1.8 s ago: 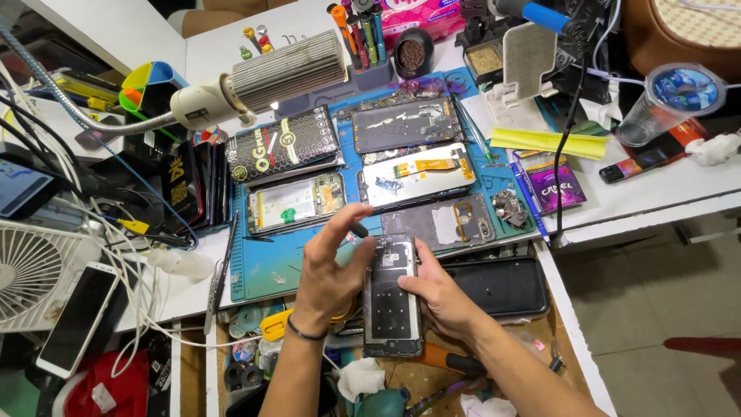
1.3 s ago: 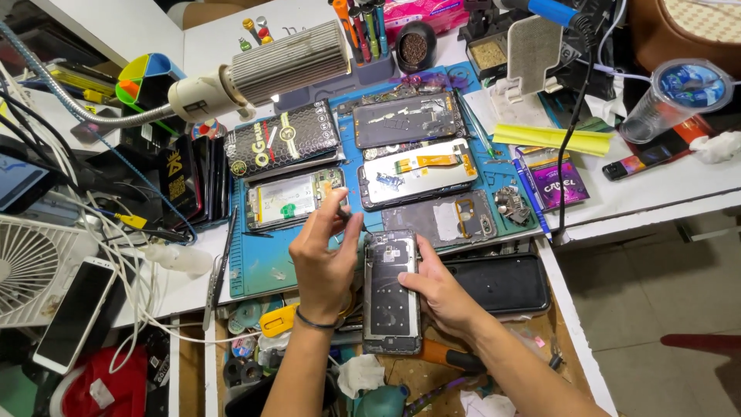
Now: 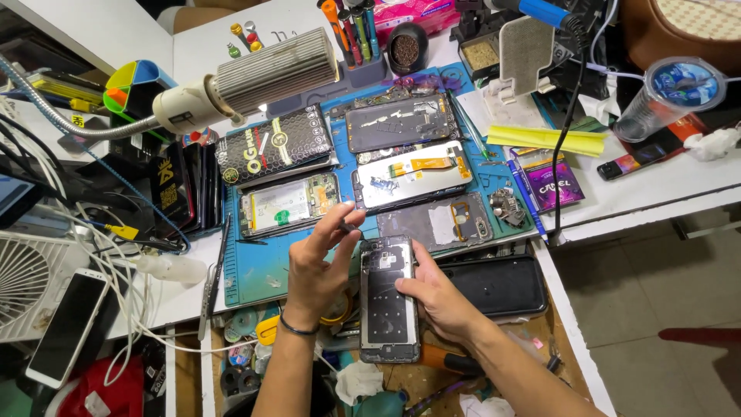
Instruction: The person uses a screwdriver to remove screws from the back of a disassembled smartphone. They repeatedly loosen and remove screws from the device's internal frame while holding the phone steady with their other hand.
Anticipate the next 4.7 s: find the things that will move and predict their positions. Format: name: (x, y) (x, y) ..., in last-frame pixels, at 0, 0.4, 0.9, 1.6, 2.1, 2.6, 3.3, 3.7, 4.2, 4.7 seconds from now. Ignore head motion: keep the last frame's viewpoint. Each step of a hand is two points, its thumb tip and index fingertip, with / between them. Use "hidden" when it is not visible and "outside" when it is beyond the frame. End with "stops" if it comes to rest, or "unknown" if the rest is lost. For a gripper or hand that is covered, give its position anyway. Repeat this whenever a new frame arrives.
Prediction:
black smartphone with exposed inner frame: (389, 300) (416, 279) (440, 253) (421, 274) (417, 280) (406, 295) (407, 301) (407, 299) (400, 301) (393, 300)
black precision screwdriver: (347, 227) (261, 253) (306, 257) (305, 255) (298, 255) (354, 275) (367, 298) (360, 299) (328, 310) (338, 285)
left hand: (358, 235)/(351, 201) (257, 253)/(206, 234) (299, 261)/(281, 246) (302, 255)/(282, 240) (292, 256)/(273, 241) (348, 276)/(330, 250) (361, 307)/(335, 291) (367, 310)/(335, 286) (344, 315)/(281, 298) (357, 290)/(322, 275)
right hand: (396, 283)/(394, 237) (426, 265)/(416, 224) (459, 241)/(441, 230) (432, 261)/(413, 258) (426, 261)/(412, 263) (401, 272)/(395, 285) (413, 267)/(413, 290) (408, 271)/(412, 290) (417, 275)/(396, 229) (399, 288)/(395, 229)

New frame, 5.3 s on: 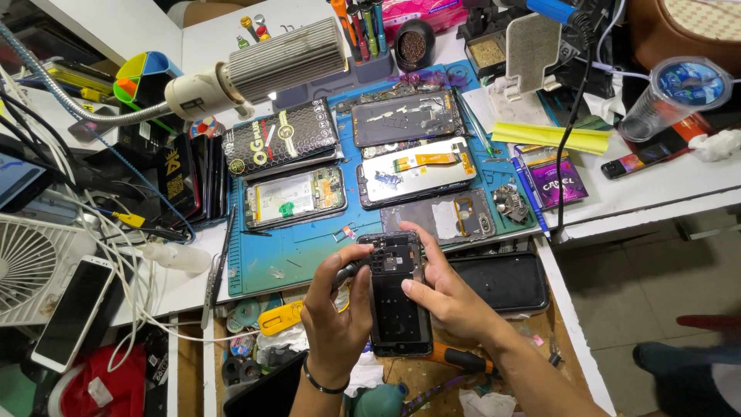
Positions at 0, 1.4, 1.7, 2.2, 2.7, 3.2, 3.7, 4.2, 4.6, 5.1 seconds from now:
black precision screwdriver: (348, 270) (369, 228) (363, 231) (367, 222) (375, 228) (362, 230) (285, 270) (348, 320) (345, 310) (343, 314)
left hand: (367, 275)/(337, 258) (378, 235)/(378, 201) (377, 227)/(360, 202) (372, 230)/(367, 199) (385, 232)/(386, 204) (378, 231)/(364, 202) (276, 275)/(217, 244) (385, 321)/(362, 296) (382, 311)/(358, 289) (379, 316)/(355, 292)
right hand: (403, 282)/(398, 223) (400, 279)/(400, 226) (400, 276)/(398, 225) (401, 278)/(399, 226) (401, 278)/(401, 227) (401, 278)/(402, 226) (410, 276)/(404, 219) (415, 279)/(409, 215) (417, 273)/(414, 209) (414, 282)/(413, 216)

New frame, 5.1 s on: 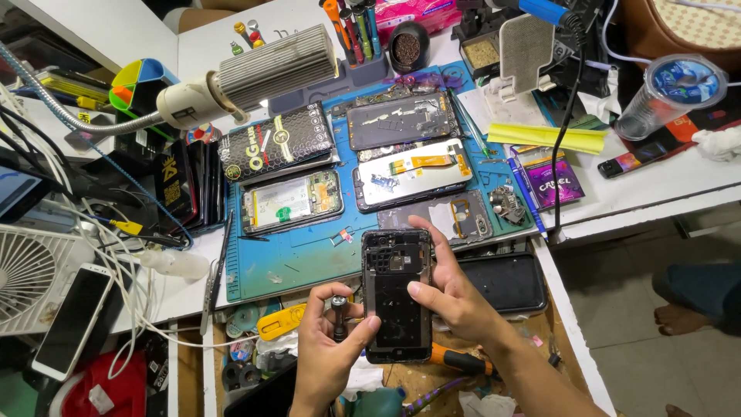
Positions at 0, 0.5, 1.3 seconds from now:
right hand: (409, 286)/(407, 220) (410, 284)/(407, 217) (403, 287)/(397, 238)

